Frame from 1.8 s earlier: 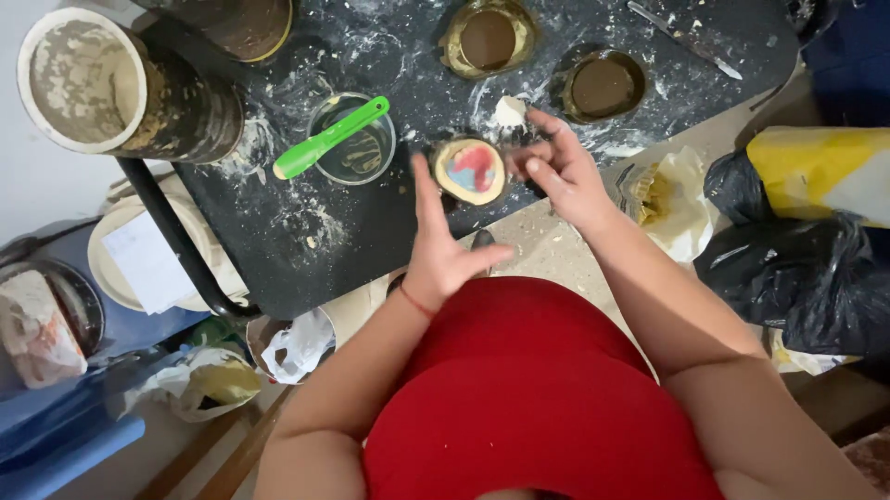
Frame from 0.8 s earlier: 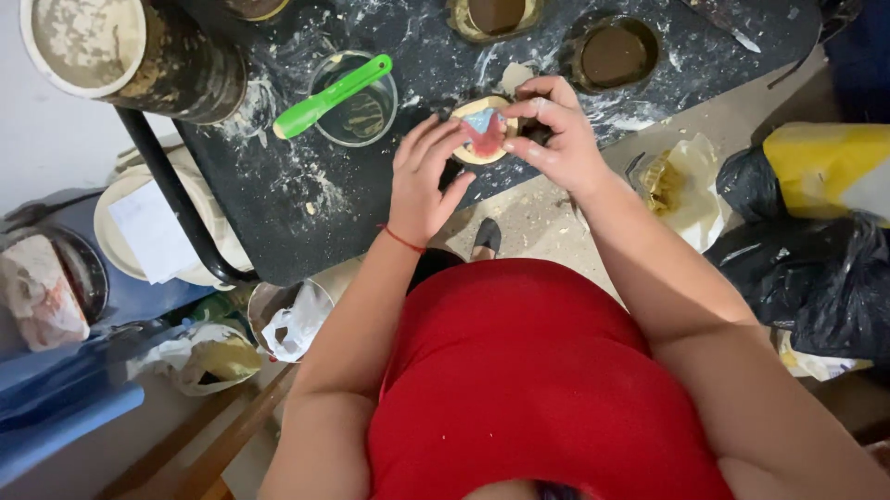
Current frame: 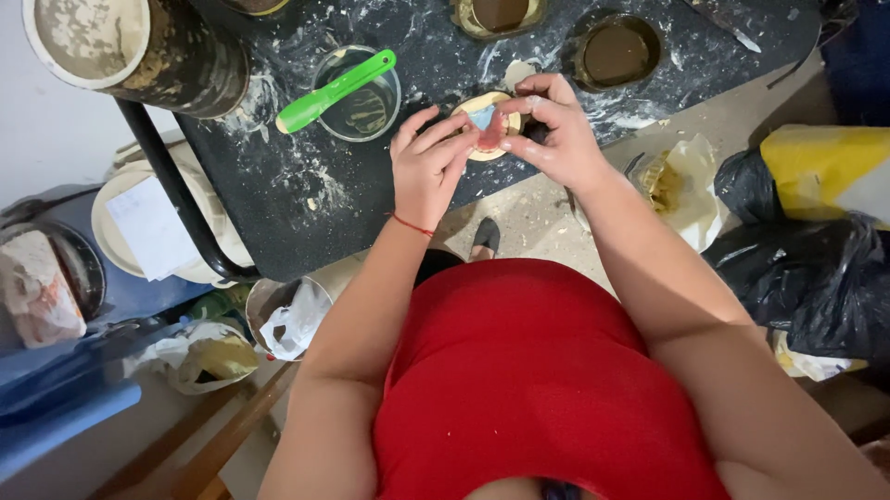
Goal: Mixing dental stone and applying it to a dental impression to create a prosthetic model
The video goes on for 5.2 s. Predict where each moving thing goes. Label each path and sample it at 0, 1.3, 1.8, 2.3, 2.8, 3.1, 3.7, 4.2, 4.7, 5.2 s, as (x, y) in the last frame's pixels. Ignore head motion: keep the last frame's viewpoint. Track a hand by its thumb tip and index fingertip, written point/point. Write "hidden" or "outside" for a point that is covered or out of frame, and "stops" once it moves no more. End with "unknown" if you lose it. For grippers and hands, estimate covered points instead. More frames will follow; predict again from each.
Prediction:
small metal spatula knife with dark handle: (719, 19) (719, 19) (722, 12) (552, 103) (567, 121) (568, 116) (559, 121) (559, 134) (559, 147) (566, 136)
left hand: (465, 138)/(476, 133) (470, 136)/(473, 131) (470, 150)/(465, 122) (496, 168)/(456, 83) (483, 172)/(460, 68) (486, 170)/(460, 68) (486, 171)/(457, 72) (485, 169)/(462, 75) (487, 176)/(463, 80) (488, 177)/(463, 80)
right hand: (502, 142)/(498, 107) (521, 125)/(516, 95) (734, 50)/outside (558, 118)/(545, 106) (572, 135)/(570, 113) (575, 125)/(570, 111) (560, 126)/(562, 128) (572, 140)/(562, 131) (570, 150)/(559, 142) (576, 139)/(568, 129)

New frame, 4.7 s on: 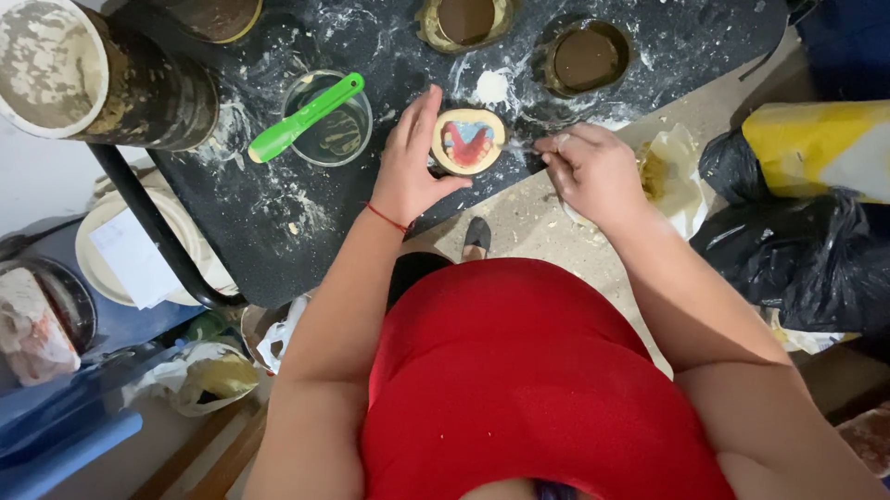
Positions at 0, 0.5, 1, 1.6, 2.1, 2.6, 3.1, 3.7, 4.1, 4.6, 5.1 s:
small metal spatula knife with dark handle: (538, 150) (545, 139) (543, 135) (548, 129) (539, 148) (562, 143) (517, 144) (515, 140) (519, 137) (520, 133) (544, 129)
left hand: (470, 182)/(437, 90) (471, 183)/(437, 90) (470, 183)/(436, 90) (470, 182)/(442, 91) (480, 178)/(440, 95) (473, 190)/(436, 117) (465, 173)/(462, 157) (461, 170)/(463, 156) (463, 170)/(463, 154) (462, 172)/(462, 156) (468, 175)/(462, 144)
right hand: (550, 152)/(538, 146) (555, 141)/(546, 132) (556, 135)/(543, 131) (565, 127)/(553, 132) (547, 150)/(539, 144) (553, 155)/(557, 138) (490, 152)/(494, 128) (490, 150)/(495, 122) (489, 148)/(496, 124) (490, 142)/(494, 123) (541, 135)/(540, 127)

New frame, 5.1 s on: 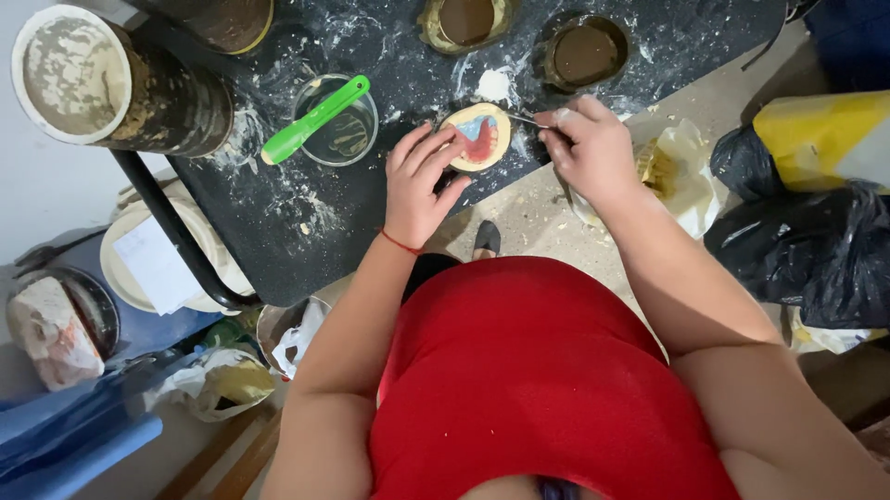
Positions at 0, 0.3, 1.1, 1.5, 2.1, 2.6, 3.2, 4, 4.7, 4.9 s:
small metal spatula knife with dark handle: (544, 125) (540, 140) (529, 178) (530, 167) (548, 154) (563, 143) (549, 180) (384, 121) (564, 119) (547, 115)
left hand: (471, 173)/(464, 143) (469, 179)/(458, 127) (473, 187)/(447, 119) (463, 193)/(439, 141) (463, 194)/(439, 142) (462, 196)/(436, 143) (477, 177)/(455, 106) (386, 120)/(315, 55) (482, 190)/(439, 112) (488, 197)/(436, 111)
right hand: (542, 133)/(541, 125) (543, 149)/(541, 143) (531, 181)/(535, 186) (533, 170)/(542, 179) (552, 159)/(550, 158) (568, 153)/(563, 147) (559, 179)/(545, 180) (400, 125)/(383, 118) (566, 125)/(555, 136) (548, 118)/(535, 128)

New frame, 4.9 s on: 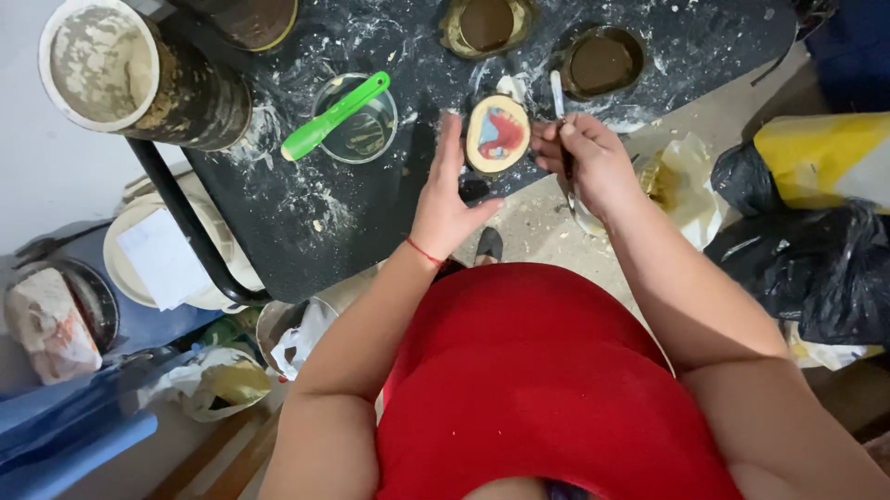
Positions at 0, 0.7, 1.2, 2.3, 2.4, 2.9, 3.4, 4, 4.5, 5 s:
dental flask with pink denture model in yellow stone: (496, 135) (483, 143) stops
small metal spatula knife with dark handle: (562, 121) (525, 175) (527, 172) (558, 147) (556, 146) (550, 117) (565, 171) (547, 132) (531, 177) (548, 161)
left hand: (500, 201)/(454, 114) (466, 217)/(446, 176) (466, 219)/(451, 182) (465, 218)/(452, 182) (466, 218)/(452, 182) (464, 219)/(452, 186) (479, 202)/(448, 131) (500, 188)/(457, 106) (477, 210)/(445, 153) (474, 210)/(445, 160)
right hand: (562, 124)/(549, 134) (533, 179)/(531, 178) (533, 174)/(534, 175) (562, 149)/(564, 147) (559, 149)/(563, 147) (552, 122)/(547, 107) (556, 179)/(560, 163) (545, 132)/(535, 137) (532, 182)/(541, 183) (551, 168)/(550, 165)

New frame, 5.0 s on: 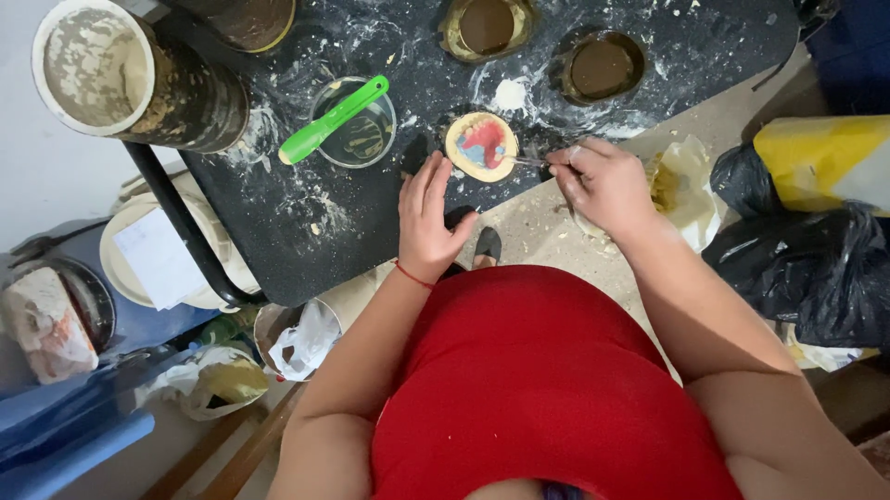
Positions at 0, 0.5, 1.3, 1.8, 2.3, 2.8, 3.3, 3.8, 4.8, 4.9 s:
dental flask with pink denture model in yellow stone: (481, 146) (481, 146) (484, 144) (509, 136) (501, 135) stops
small metal spatula knife with dark handle: (549, 162) (555, 151) (570, 165) (576, 152) (551, 182) (505, 195) (391, 146) (540, 186) (523, 183) (518, 181)
left hand: (475, 211)/(446, 160) (474, 210)/(447, 160) (474, 176)/(476, 90) (515, 179)/(485, 109) (473, 205)/(454, 135) (424, 241)/(410, 172) (388, 144)/(339, 48) (428, 210)/(425, 155) (436, 242)/(441, 220) (435, 242)/(441, 220)
right hand: (553, 169)/(552, 166) (557, 152)/(557, 148) (566, 169)/(567, 158) (576, 157)/(574, 149) (550, 187)/(548, 178) (508, 199)/(505, 189) (406, 164)/(411, 160) (532, 202)/(536, 183) (527, 195)/(523, 182) (521, 193)/(518, 181)

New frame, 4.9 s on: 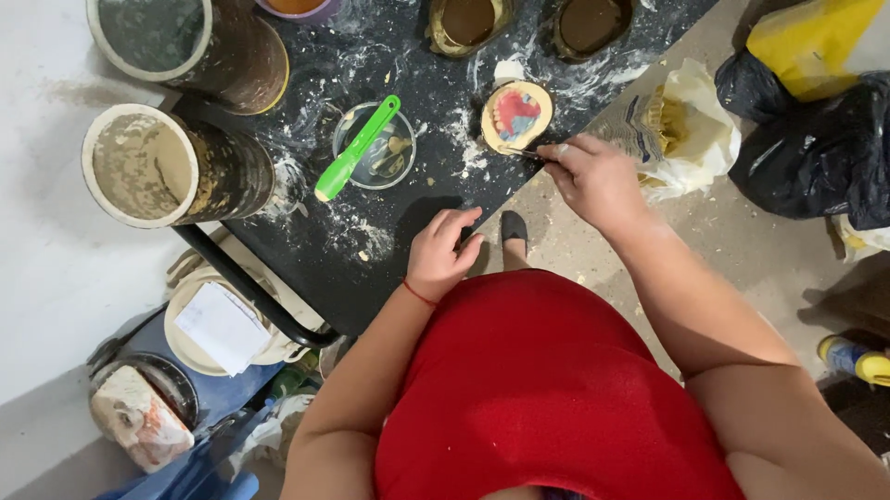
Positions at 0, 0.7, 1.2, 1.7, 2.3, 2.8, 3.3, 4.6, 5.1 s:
dental flask with pink denture model in yellow stone: (516, 117) (516, 117) (516, 117) (516, 117) (516, 117) (516, 117) (513, 116) hidden (486, 122)
small metal spatula knife with dark handle: (542, 156) (556, 152) (578, 133) (584, 106) (593, 121) (590, 133) (577, 111) hidden (482, 143)
left hand: (479, 236)/(479, 214) (478, 236)/(479, 215) (478, 236)/(480, 216) (478, 234)/(478, 214) (478, 238)/(479, 217) (477, 234)/(478, 211) (520, 190)/(475, 117) (400, 185)/(348, 112) (419, 203)/(365, 156)
right hand: (548, 166)/(542, 156) (562, 159)/(555, 148) (583, 143)/(579, 130) (585, 116)/(583, 102) (594, 129)/(591, 116) (590, 141)/(588, 127) (570, 109)/(577, 108) (440, 135)/(433, 137) (488, 147)/(484, 137)

